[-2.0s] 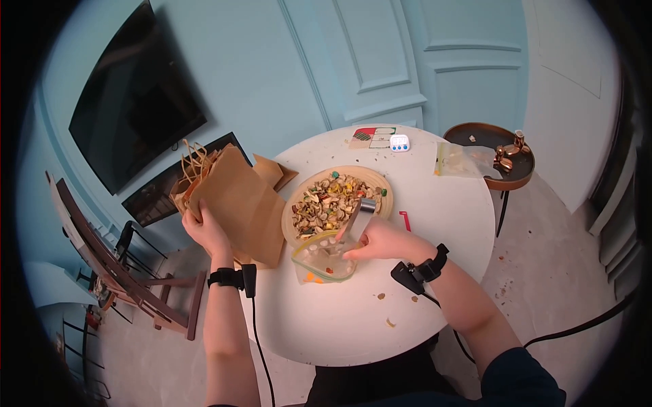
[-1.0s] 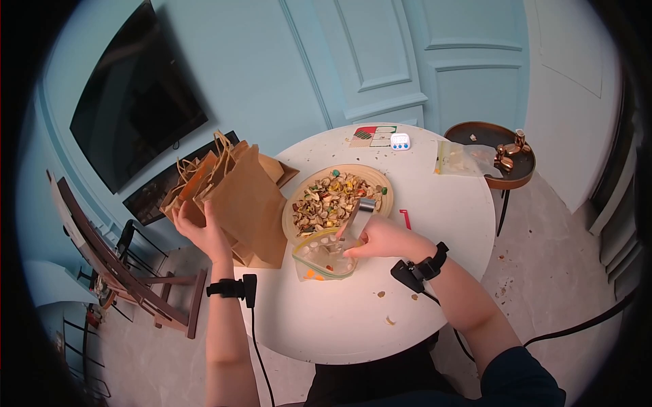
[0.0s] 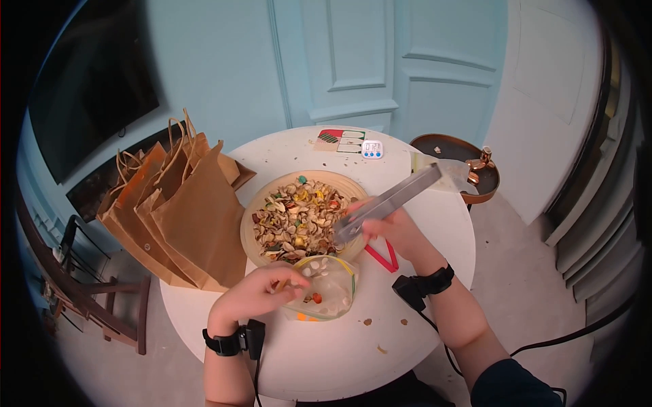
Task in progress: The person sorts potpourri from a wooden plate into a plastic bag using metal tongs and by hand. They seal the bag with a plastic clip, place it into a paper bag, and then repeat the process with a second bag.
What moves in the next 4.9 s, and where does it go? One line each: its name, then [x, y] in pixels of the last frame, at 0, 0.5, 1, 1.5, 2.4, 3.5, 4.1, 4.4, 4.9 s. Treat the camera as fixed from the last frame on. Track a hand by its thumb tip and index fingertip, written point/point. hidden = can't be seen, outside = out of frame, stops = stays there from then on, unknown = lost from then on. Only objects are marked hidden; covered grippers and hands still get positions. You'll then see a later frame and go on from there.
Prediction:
metal tongs: [389, 201] [337, 192] [322, 191] [353, 217] [351, 213] [368, 202] [366, 215] [373, 202] [369, 203]
left hand: [301, 295]/[308, 287] [317, 300]/[313, 295] [318, 297]/[313, 295] [317, 294]/[315, 288] [315, 300]/[315, 292] [311, 292]/[316, 289] stops
right hand: [361, 223]/[351, 207] [317, 222]/[320, 209] [311, 220]/[318, 213] [327, 254]/[317, 244] [331, 237]/[330, 225] [350, 230]/[349, 220] [338, 262]/[325, 245] [353, 229]/[352, 217] [351, 228]/[356, 220]

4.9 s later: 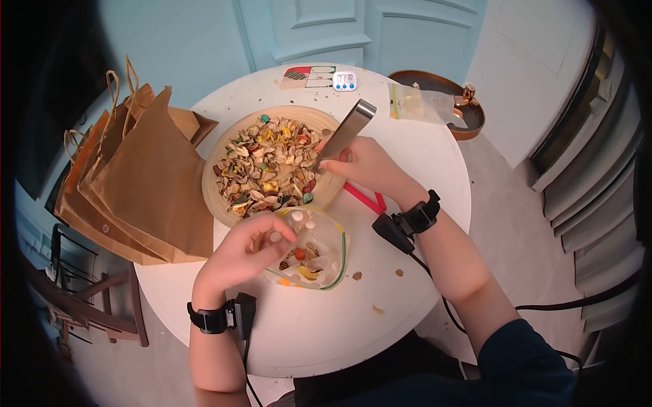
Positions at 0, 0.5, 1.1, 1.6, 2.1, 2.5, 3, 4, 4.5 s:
metal tongs: [344, 133] [365, 113] [363, 117] [339, 137] [342, 127] [365, 114] [367, 117] [355, 127] [353, 155]
right hand: [325, 165]/[330, 156] [334, 137]/[325, 131] [332, 148]/[320, 127] [322, 165]/[317, 150] [323, 155]/[320, 150] [335, 141]/[322, 132] [334, 140]/[334, 122] [331, 148]/[321, 136] [341, 188]/[312, 170]

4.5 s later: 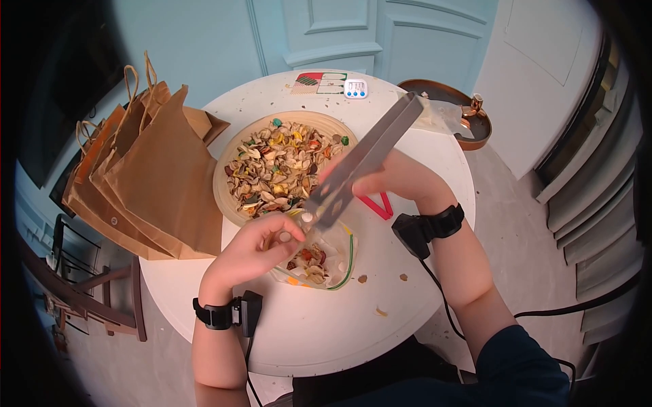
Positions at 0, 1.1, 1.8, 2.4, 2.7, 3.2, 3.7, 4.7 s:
metal tongs: [365, 161] [258, 117] [279, 97] [334, 172] [353, 132] [332, 156] [353, 131] [329, 166]
right hand: [352, 192]/[325, 174] [245, 140]/[251, 136] [264, 127]/[264, 127] [318, 224]/[305, 213] [324, 161]/[317, 147] [315, 181]/[310, 164] [329, 154]/[320, 149] [309, 190]/[304, 167]

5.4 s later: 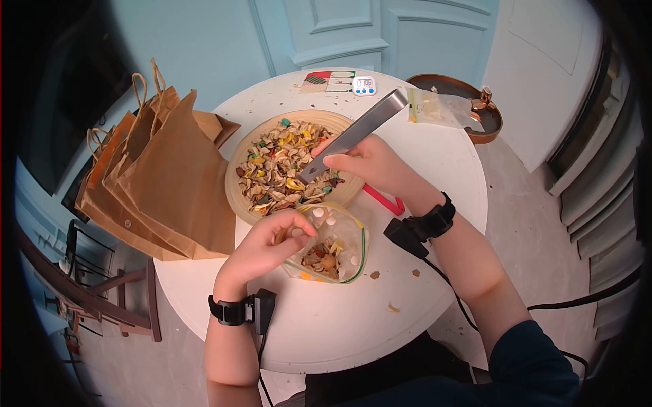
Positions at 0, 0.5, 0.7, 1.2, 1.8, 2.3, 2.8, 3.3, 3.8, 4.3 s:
metal tongs: [354, 134] [325, 157] [303, 155] [291, 134] [347, 161] [336, 167] [317, 182] [298, 183] [235, 165] [234, 132]
left hand: [302, 241]/[312, 235] [302, 242]/[311, 237] [304, 241]/[311, 236] [303, 242]/[311, 239] [308, 239]/[306, 238] [284, 208]/[300, 216] [290, 219]/[294, 202] [281, 222]/[296, 201] [228, 170]/[248, 172] [256, 137]/[246, 136]
right hand: [327, 162]/[319, 155] [309, 186]/[304, 167] [295, 183]/[292, 171] [287, 166]/[288, 160] [336, 221]/[313, 196] [328, 195]/[316, 188] [309, 228]/[296, 205] [309, 203]/[299, 185] [352, 234]/[362, 220] [348, 228]/[360, 220]

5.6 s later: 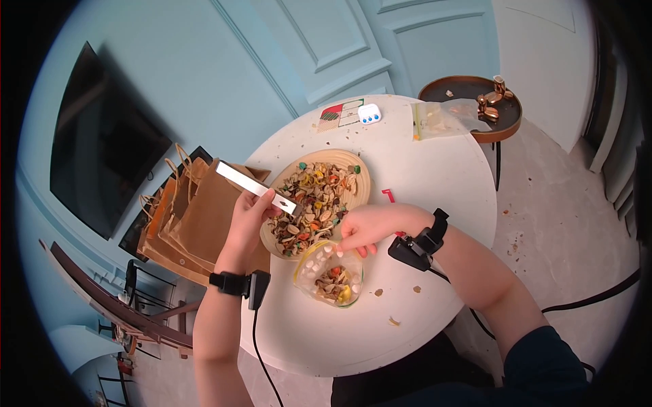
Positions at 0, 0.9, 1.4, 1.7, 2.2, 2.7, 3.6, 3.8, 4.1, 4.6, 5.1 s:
metal tongs: [258, 189] [273, 179] [269, 175] [267, 214] [260, 181] [273, 178] [257, 194] [274, 185] [288, 180] [268, 208] [268, 198]
left hand: [271, 190]/[270, 192] [291, 188]/[281, 177] [287, 183]/[282, 176] [286, 227]/[283, 218] [279, 190]/[270, 180] [290, 188]/[278, 181] [280, 205]/[272, 193] [295, 196]/[285, 183] [305, 196]/[295, 182] [288, 224]/[282, 207] [290, 211]/[281, 198]

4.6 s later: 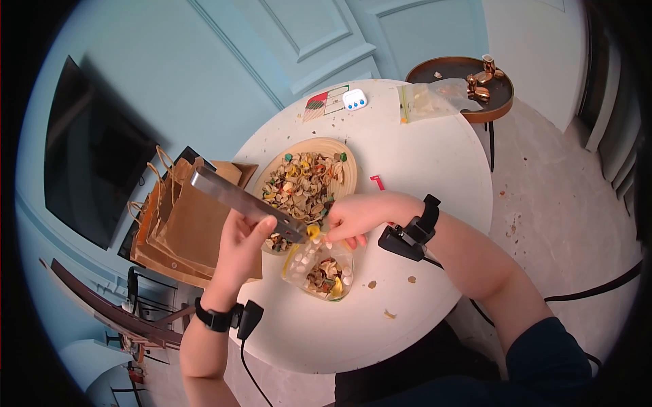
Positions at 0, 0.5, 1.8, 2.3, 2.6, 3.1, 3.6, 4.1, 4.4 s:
metal tongs: [249, 205] [250, 194] [253, 229] [253, 203] [262, 194] [269, 183] [248, 193] [244, 207] [232, 203]
left hand: [271, 220]/[264, 203] [273, 206]/[264, 193] [276, 248]/[270, 231] [273, 214]/[262, 199] [282, 206]/[272, 193] [288, 202]/[281, 187] [271, 208]/[267, 191] [267, 217]/[260, 202] [255, 214]/[244, 201]

